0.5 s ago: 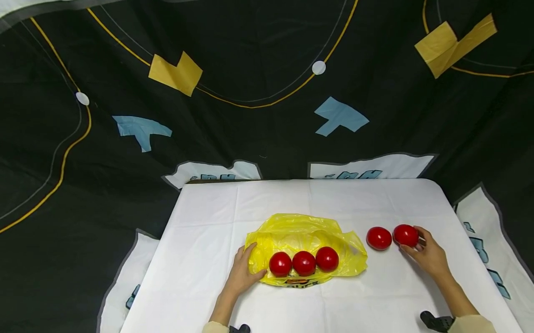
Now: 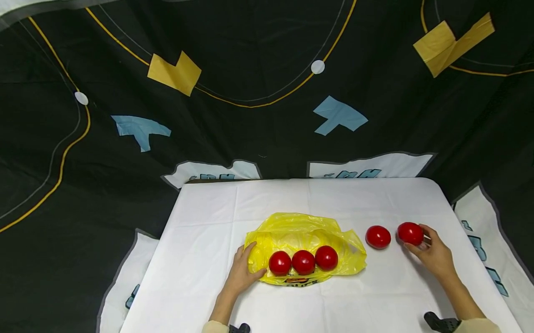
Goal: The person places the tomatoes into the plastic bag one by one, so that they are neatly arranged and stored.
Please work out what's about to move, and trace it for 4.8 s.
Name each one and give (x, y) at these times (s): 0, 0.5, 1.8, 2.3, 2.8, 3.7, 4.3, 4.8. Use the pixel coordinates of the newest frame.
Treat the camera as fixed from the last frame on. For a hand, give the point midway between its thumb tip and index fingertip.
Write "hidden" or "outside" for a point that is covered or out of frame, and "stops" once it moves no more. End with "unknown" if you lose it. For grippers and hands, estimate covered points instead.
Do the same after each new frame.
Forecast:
red tomato: (410, 234) (403, 222) (324, 230) (310, 237) (299, 242) (292, 242) stops
right hand: (405, 234) (399, 222) (318, 230) (304, 236) (293, 241) (286, 241) stops

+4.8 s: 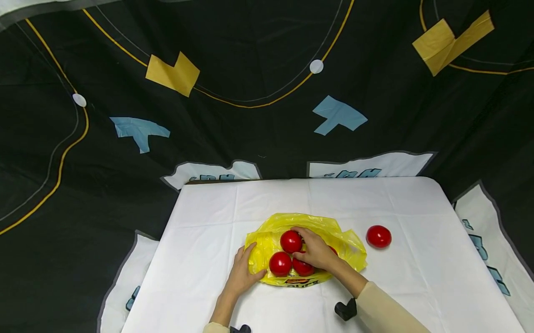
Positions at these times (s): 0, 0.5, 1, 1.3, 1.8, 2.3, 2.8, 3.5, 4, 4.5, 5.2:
right hand: (285, 240) (285, 240) (284, 241) (284, 241) (285, 238) (292, 241) (315, 241) (361, 237) (377, 237) (380, 238) (374, 234)

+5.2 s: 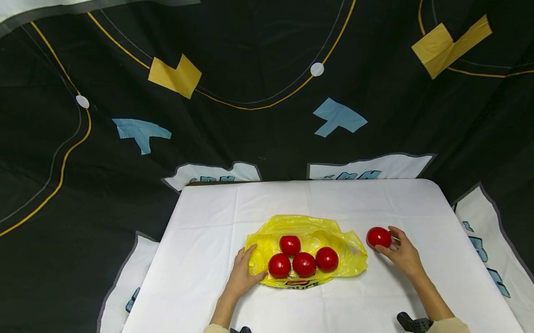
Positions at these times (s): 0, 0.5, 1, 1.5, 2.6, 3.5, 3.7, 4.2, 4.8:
red tomato: (379, 239) (378, 238) (380, 239) (386, 239) (372, 234) (354, 239) (350, 240) (342, 241) (332, 243)
right hand: (374, 236) (373, 237) (375, 238) (380, 238) (366, 233) (348, 239) (343, 240) (336, 240) (326, 242)

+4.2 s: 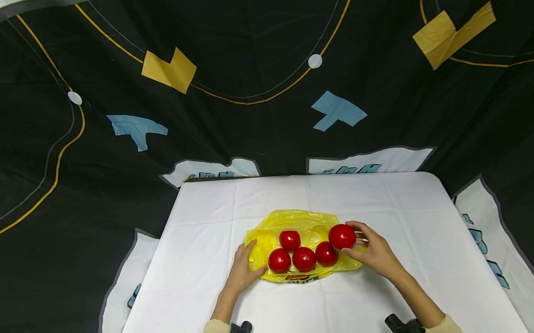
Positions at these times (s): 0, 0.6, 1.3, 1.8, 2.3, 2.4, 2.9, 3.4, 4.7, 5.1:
red tomato: (342, 237) (332, 238) (321, 242) (315, 241) (313, 237) stops
right hand: (336, 236) (325, 237) (315, 240) (310, 239) (307, 236) (306, 235) (305, 235) (305, 235) (308, 234) (313, 236)

